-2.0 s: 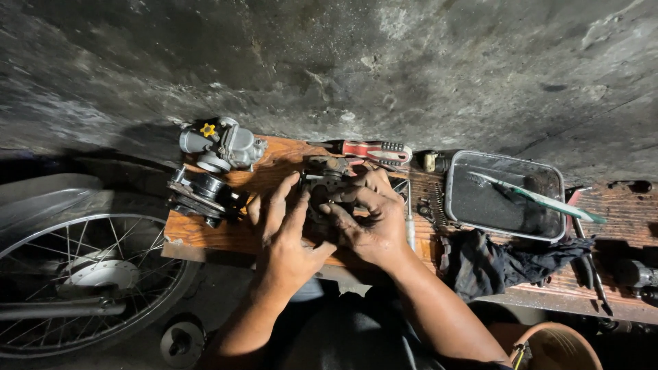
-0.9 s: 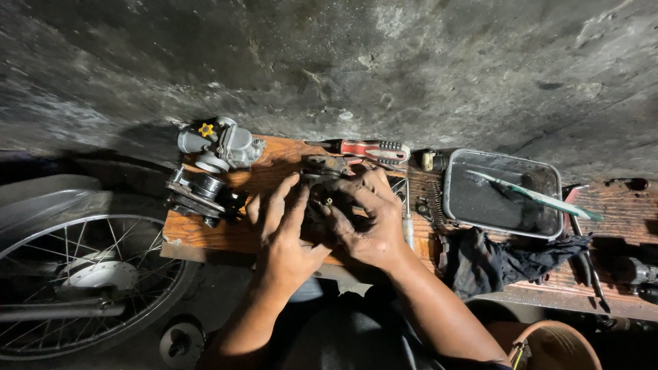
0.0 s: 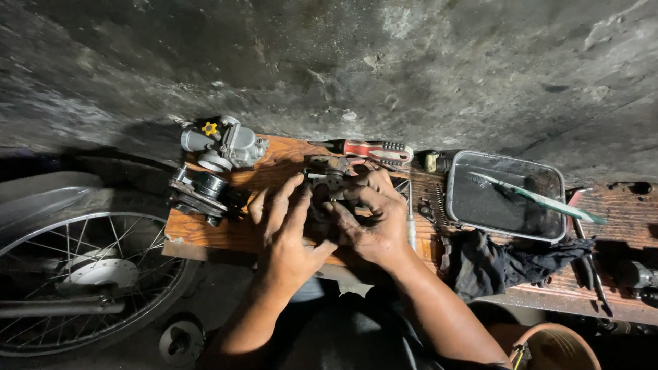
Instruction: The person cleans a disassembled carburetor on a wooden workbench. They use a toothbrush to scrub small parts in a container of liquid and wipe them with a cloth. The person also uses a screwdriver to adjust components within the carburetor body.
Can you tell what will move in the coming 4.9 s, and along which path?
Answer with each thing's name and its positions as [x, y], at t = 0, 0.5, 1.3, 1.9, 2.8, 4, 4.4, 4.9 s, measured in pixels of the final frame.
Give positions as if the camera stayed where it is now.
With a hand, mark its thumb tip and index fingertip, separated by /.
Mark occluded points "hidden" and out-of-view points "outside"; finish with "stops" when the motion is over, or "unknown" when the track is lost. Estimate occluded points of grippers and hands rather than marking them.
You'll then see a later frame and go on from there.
open carburetor body with red-brown floats: [324, 199] [322, 200] [322, 202] [323, 204] [326, 203] [324, 208] [327, 213] [325, 213]
left hand: [333, 227]/[311, 190] [336, 224]/[310, 193] [333, 227]/[309, 194] [333, 226]/[310, 198] [341, 229]/[308, 192] [327, 232]/[302, 214] stops
right hand: [329, 202]/[339, 193] [330, 201]/[333, 198] [328, 199]/[334, 198] [336, 208]/[343, 200] [381, 174]/[382, 164] [347, 142]/[354, 157] [339, 145]/[339, 152] [339, 145]/[331, 147]

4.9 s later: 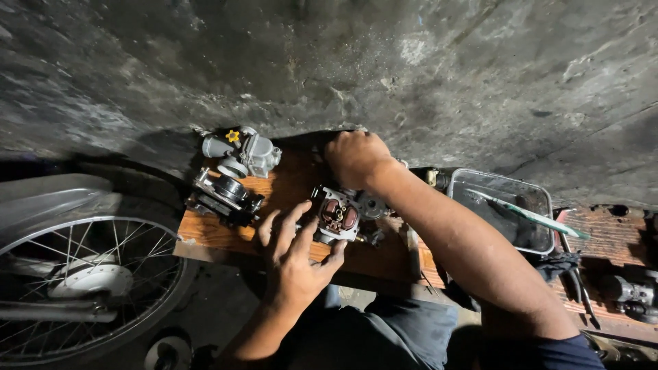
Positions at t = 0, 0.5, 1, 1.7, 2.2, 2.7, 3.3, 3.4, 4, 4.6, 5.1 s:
red-handled pliers: hidden hidden [352, 163] [428, 148] [426, 197] [419, 207] [408, 224] [408, 222] [433, 195] [380, 190] [373, 195]
left hand: [341, 237]/[319, 218] [340, 243]/[316, 224] [342, 241]/[321, 215] [343, 236]/[323, 205] stops
right hand: [348, 158]/[340, 160] [334, 177]/[349, 182] [364, 164]/[376, 156] [466, 132]/[448, 125] [450, 201]/[447, 189] [408, 212]/[429, 200] [378, 217]/[395, 227] [382, 216]/[391, 225] [418, 221]/[435, 249] [399, 196]/[404, 191] [387, 207]/[397, 200]

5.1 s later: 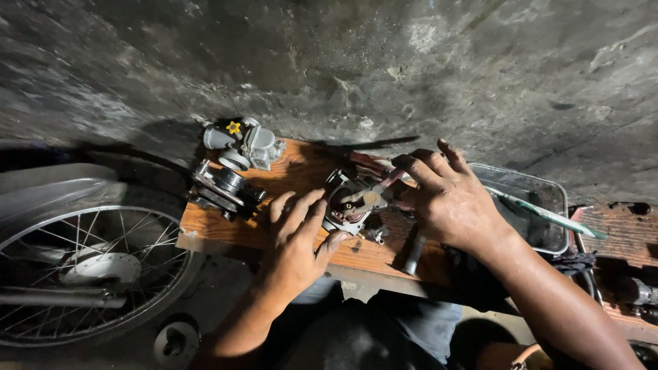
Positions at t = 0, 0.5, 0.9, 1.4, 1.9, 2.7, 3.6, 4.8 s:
red-handled pliers: [380, 191] [383, 193] [387, 196] [386, 200] [388, 203] [399, 206] [422, 178] [355, 149]
left hand: [346, 235]/[325, 204] [347, 233]/[326, 204] [356, 234]/[328, 203] stops
right hand: [395, 205]/[406, 197] [398, 207]/[409, 203] [408, 215]/[414, 204] [402, 219]/[414, 210] [401, 225]/[408, 212] [403, 227]/[411, 218] [434, 193]/[432, 193] [400, 168]/[399, 172]

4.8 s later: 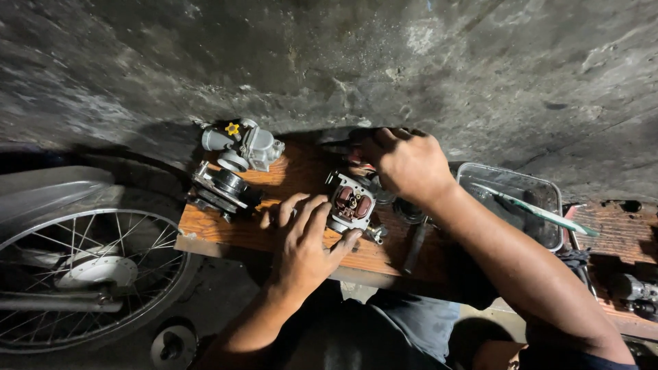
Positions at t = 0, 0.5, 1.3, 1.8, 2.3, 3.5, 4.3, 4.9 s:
left hand: [359, 230]/[329, 205] [357, 232]/[329, 205] [344, 234]/[329, 205] [373, 259]/[329, 202] [362, 246]/[324, 206] [318, 208]/[346, 165] [401, 278]/[406, 271] [399, 271]/[407, 264]
right hand: [398, 169]/[397, 173] [382, 164]/[387, 159] [401, 196]/[403, 187] [392, 236]/[365, 205] [402, 227]/[384, 207] [461, 234]/[480, 208] [493, 221]/[481, 210] [486, 228]/[461, 218]

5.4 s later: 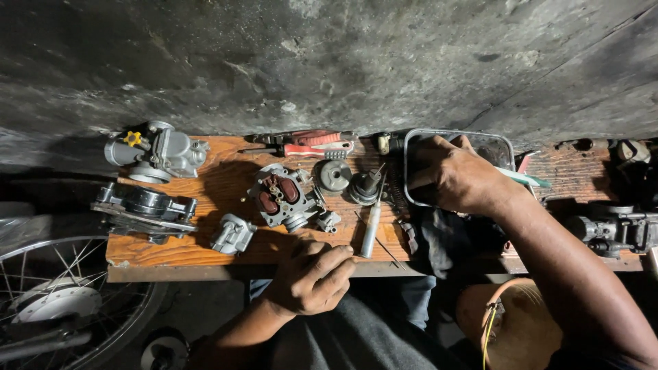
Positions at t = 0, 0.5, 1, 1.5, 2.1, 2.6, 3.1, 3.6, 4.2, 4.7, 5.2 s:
dark cloth rag: [459, 238] [459, 238] [459, 238] [459, 238] [459, 238] [459, 238] [459, 238] [445, 238] [417, 249] [416, 252] [407, 254]
small thin brass jet: hidden hidden hidden hidden [449, 168] [436, 191] [420, 220] [404, 220] hidden hidden hidden
left hand: [345, 268]/[350, 260] [345, 267]/[351, 261] [346, 266]/[353, 258] [348, 267]/[351, 259] [345, 269]/[349, 260] [386, 262]/[394, 248] [415, 225]/[420, 212] [398, 225]/[396, 219] [406, 237]/[412, 232] [399, 231]/[409, 229] [391, 225]/[404, 219]
right hand: [438, 197]/[410, 199] [431, 195]/[417, 184] [447, 188]/[425, 178] [460, 191]/[428, 174] [455, 166]/[456, 160] [465, 187]/[469, 188] [429, 215]/[434, 214] [433, 249]/[447, 227] [421, 235]/[424, 229] [418, 226]/[416, 230] [411, 224]/[410, 226]

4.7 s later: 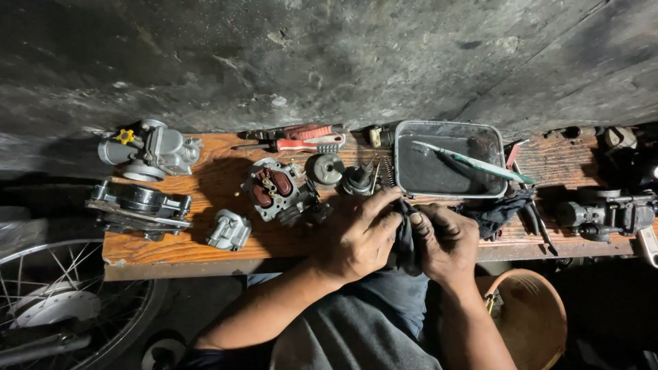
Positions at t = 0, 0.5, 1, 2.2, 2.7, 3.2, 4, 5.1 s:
dark cloth rag: [409, 236] [401, 237] [405, 235] [399, 231] [422, 228] [411, 231] [435, 219] [439, 221]
left hand: [393, 216]/[402, 214] [384, 211]/[397, 205] [387, 214]/[401, 209] [380, 221]/[388, 211] [384, 215]/[384, 219] [389, 215]/[393, 214] [374, 206]/[379, 217] [382, 224]/[378, 216]
right hand: [412, 213]/[411, 218] [404, 210]/[404, 213] [411, 209]/[412, 223] [403, 218]/[408, 205] [437, 223]/[437, 213] [420, 219]/[419, 214] [454, 212]/[457, 205] [425, 230]/[440, 225]

